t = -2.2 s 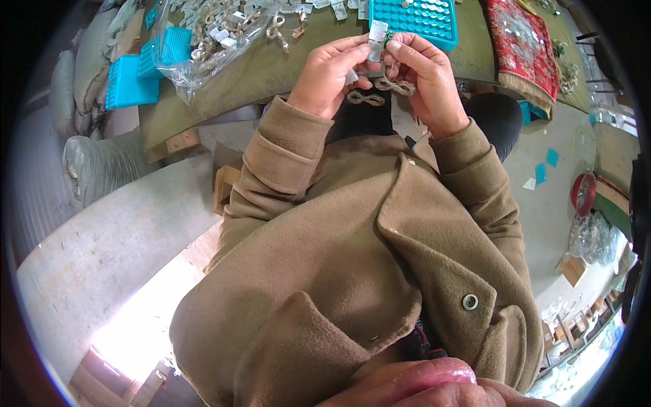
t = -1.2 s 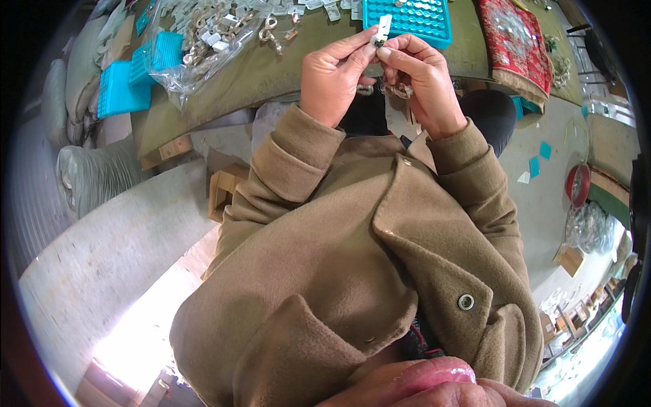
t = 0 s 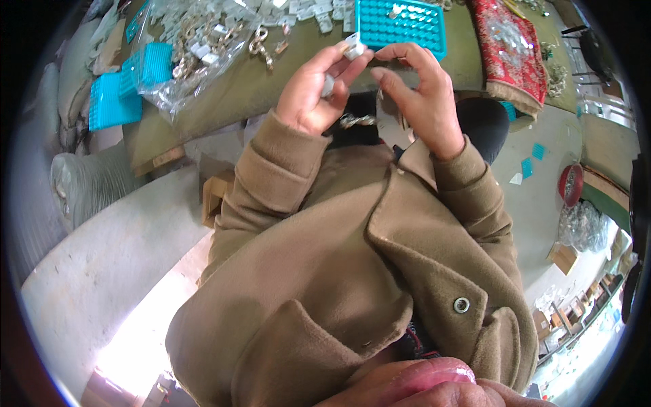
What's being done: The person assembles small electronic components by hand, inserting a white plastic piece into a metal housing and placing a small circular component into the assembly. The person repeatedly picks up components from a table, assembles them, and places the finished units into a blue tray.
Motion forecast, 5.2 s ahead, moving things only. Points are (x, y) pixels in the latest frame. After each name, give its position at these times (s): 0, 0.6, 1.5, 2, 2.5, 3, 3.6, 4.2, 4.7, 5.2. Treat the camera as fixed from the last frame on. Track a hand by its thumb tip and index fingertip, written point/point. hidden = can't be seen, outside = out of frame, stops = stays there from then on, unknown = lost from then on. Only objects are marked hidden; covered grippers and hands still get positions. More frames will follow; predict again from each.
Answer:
white hinged plastic battery case: (354, 47) (355, 43) (362, 35) (366, 37) (367, 38) (371, 63) (394, 77) (410, 85) (423, 93) (420, 89)
red LED string bundle: (390, 82) (384, 82) (377, 77) (369, 82) (373, 89) (390, 108) (391, 117) (413, 123) (417, 128) (415, 129)
LED string bundle with white case: (358, 121) (355, 106) (355, 102) (357, 110) (363, 110) (363, 130) (375, 140) (386, 143) (398, 145) (396, 147)
empty blue battery tray: (401, 26) (401, 26) (401, 26) (401, 26) (401, 26) (398, 22) (399, 21) (481, 9) (572, 90) (569, 90)
left hand: (337, 44)/(352, 46) (351, 53)/(362, 49) (358, 49)/(367, 44) (360, 57)/(367, 47) (365, 54)/(372, 48) (366, 72)/(375, 76) (388, 86)/(391, 88) (406, 95)/(407, 96) (417, 99)/(419, 102) (413, 99)/(418, 101)
right hand: (384, 67)/(388, 55) (400, 7)/(398, 3) (378, 44)/(379, 34) (381, 56)/(376, 49) (385, 64)/(377, 48) (421, 56)/(423, 48) (426, 49)/(426, 45) (515, 31)/(500, 18) (569, 98)/(573, 104) (580, 95)/(581, 86)

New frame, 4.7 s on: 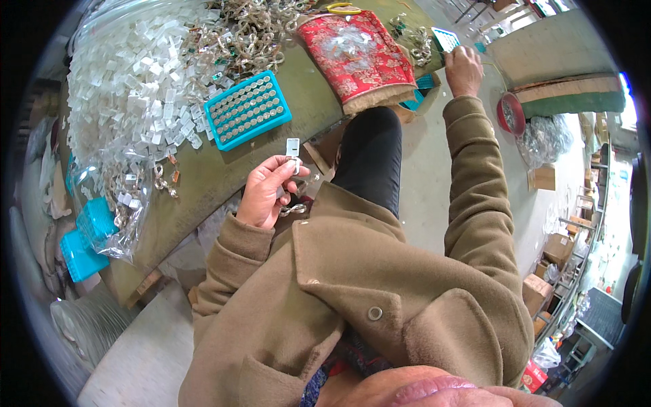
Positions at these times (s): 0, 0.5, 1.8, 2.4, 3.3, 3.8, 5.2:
white hinged plastic battery case: (293, 154) (289, 153) (257, 132) (259, 133) (269, 146) (271, 147) (320, 139)
red LED string bundle: (303, 186) (301, 188) (279, 171) (276, 168) (286, 185) (285, 177) (318, 185)
LED string bundle with white case: (294, 210) (293, 212) (275, 193) (272, 185) (295, 207) (300, 204) (310, 194)
left hand: (290, 162)/(294, 163) (287, 165)/(294, 163) (262, 147)/(269, 139) (267, 151)/(267, 136) (253, 152)/(267, 146) (257, 149)/(267, 150) (320, 141)/(334, 140)
right hand: (447, 50)/(455, 53) (449, 41)/(446, 31) (283, 119)/(279, 111) (276, 142)/(266, 141) (268, 134)/(254, 141) (277, 158)/(257, 139) (358, 67)/(361, 61)

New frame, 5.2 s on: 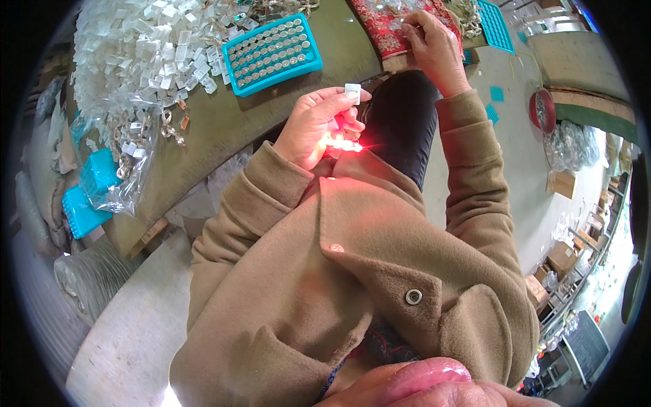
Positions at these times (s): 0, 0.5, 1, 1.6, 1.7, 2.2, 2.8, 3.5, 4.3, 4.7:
white hinged plastic battery case: (352, 94) (353, 96) (348, 89) (313, 79) (313, 79) (306, 84) (294, 107) hidden hidden hidden
red LED string bundle: (344, 143) (345, 145) (346, 144) (319, 135) (318, 136) (319, 135) (292, 151) hidden hidden hidden
LED string bundle with white case: (334, 153) (334, 156) (335, 154) (323, 148) (323, 150) (311, 146) (279, 154) hidden hidden hidden
LED string bundle with green circuit board: (170, 127) (170, 127) (170, 127) (170, 127) (170, 127) (170, 127) (170, 127) (170, 127) (194, 129) (199, 134)
LED string bundle with orange circuit board: (184, 116) (184, 116) (184, 116) (184, 116) (184, 116) (184, 116) (184, 116) (184, 116) (199, 121) (201, 119)
left hand: (352, 95)/(367, 96) (338, 89)/(364, 96) (330, 87)/(356, 89) (294, 79)/(314, 78) (292, 79)/(313, 78) (291, 80)/(306, 90) (286, 98)/(295, 106) (99, 142)/(99, 134) (194, 121)/(185, 114) (191, 119)/(189, 110)
right hand: (403, 24)/(406, 19) (395, 42)/(397, 36) (411, 29)/(405, 23) (342, 59)/(329, 57) (334, 61)/(323, 60) (313, 76)/(309, 73) (305, 97)/(295, 92) (190, 98)/(181, 94) (183, 102)/(186, 98) (184, 103)/(187, 97)

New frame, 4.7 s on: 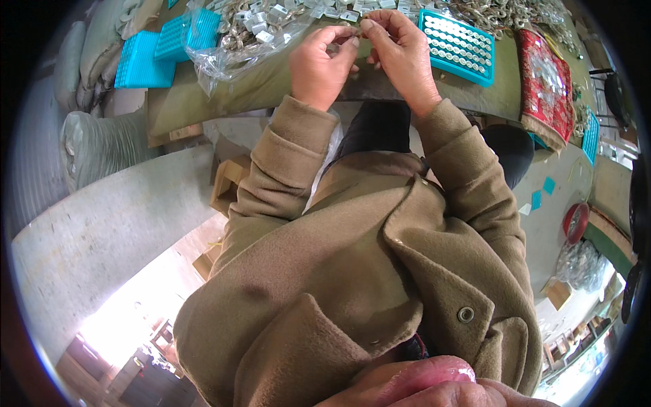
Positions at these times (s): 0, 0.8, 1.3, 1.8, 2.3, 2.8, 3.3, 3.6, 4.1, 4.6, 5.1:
LED string bundle with green circuit board: (354, 59) (355, 56) (357, 60) (358, 60) (354, 63) (352, 70) (354, 57) (358, 64) (362, 75) (351, 74) (350, 66)
LED string bundle with orange circuit board: (366, 49) (362, 42) (363, 54) (365, 55) (362, 59) (361, 68) (360, 51) (364, 61) (366, 71) (361, 68) (368, 65)
right hand: (365, 23)/(365, 21) (371, 34)/(365, 32) (375, 33)/(367, 35) (375, 35)/(372, 33) (375, 37)/(366, 35) (374, 25)/(368, 13) (376, 30)/(367, 20) (375, 28)/(367, 17) (380, 27)/(368, 21) (380, 27)/(368, 23) (380, 26)/(372, 26)

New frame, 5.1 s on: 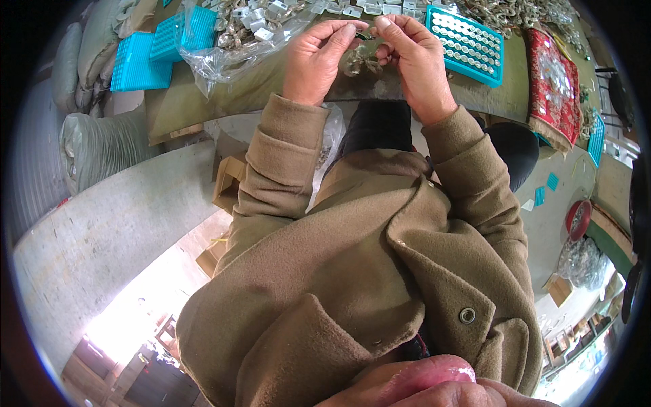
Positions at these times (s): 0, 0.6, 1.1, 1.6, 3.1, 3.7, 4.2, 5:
LED string bundle with green circuit board: (354, 65) (345, 72) (348, 61) (378, 64) (368, 59) (361, 64) (355, 63) (371, 63)
LED string bundle with orange circuit board: (372, 64) (368, 69) (373, 62) (387, 65) (381, 67) (379, 61) (363, 55) (381, 70)
left hand: (352, 29)/(363, 26) (347, 30)/(359, 28) (335, 21)/(347, 17) (340, 24)/(352, 23) (344, 32)/(355, 26) (333, 28)/(342, 20) (346, 32)/(350, 20) (351, 31)/(358, 23)
right hand: (386, 23)/(377, 23) (376, 27)/(366, 18) (369, 37)/(364, 39) (382, 29)/(374, 34) (375, 32)/(370, 34) (377, 30)/(368, 29) (372, 35)/(364, 34) (381, 36)/(375, 29)

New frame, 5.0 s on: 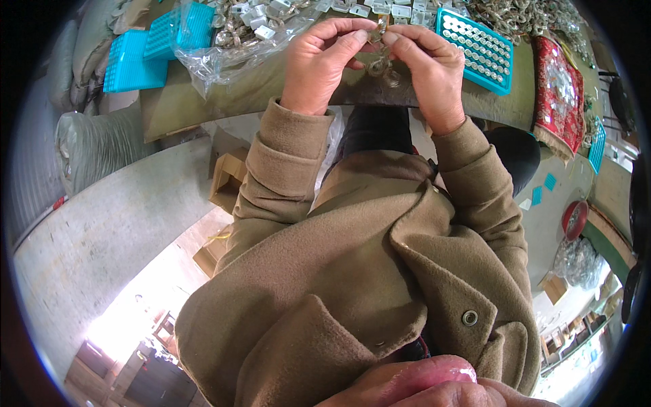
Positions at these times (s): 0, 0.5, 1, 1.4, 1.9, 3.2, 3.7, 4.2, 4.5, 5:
LED string bundle with green circuit board: (378, 67) (379, 75) (377, 67) (375, 41) (372, 59) (401, 84) (414, 95) (405, 67) (408, 64) (406, 52)
LED string bundle with orange circuit board: (390, 74) (388, 79) (394, 69) (380, 43) (377, 59) (431, 55) (411, 68) (415, 68) (422, 67) (450, 74)
left hand: (359, 32)/(367, 24) (356, 32)/(365, 24) (360, 30)/(358, 13) (346, 26)/(345, 17) (334, 24)/(350, 17) (365, 42)/(385, 35) (389, 49)/(406, 47) (386, 44)/(399, 39) (389, 40)/(403, 35) (391, 40)/(402, 39)
right hand: (390, 38)/(384, 31) (382, 41)/(378, 30) (390, 31)/(382, 27) (395, 28)/(381, 14) (387, 40)/(375, 30) (458, 62)/(456, 46) (436, 73)/(440, 54) (436, 69)/(451, 48) (415, 80)/(426, 50) (465, 70)/(450, 59)

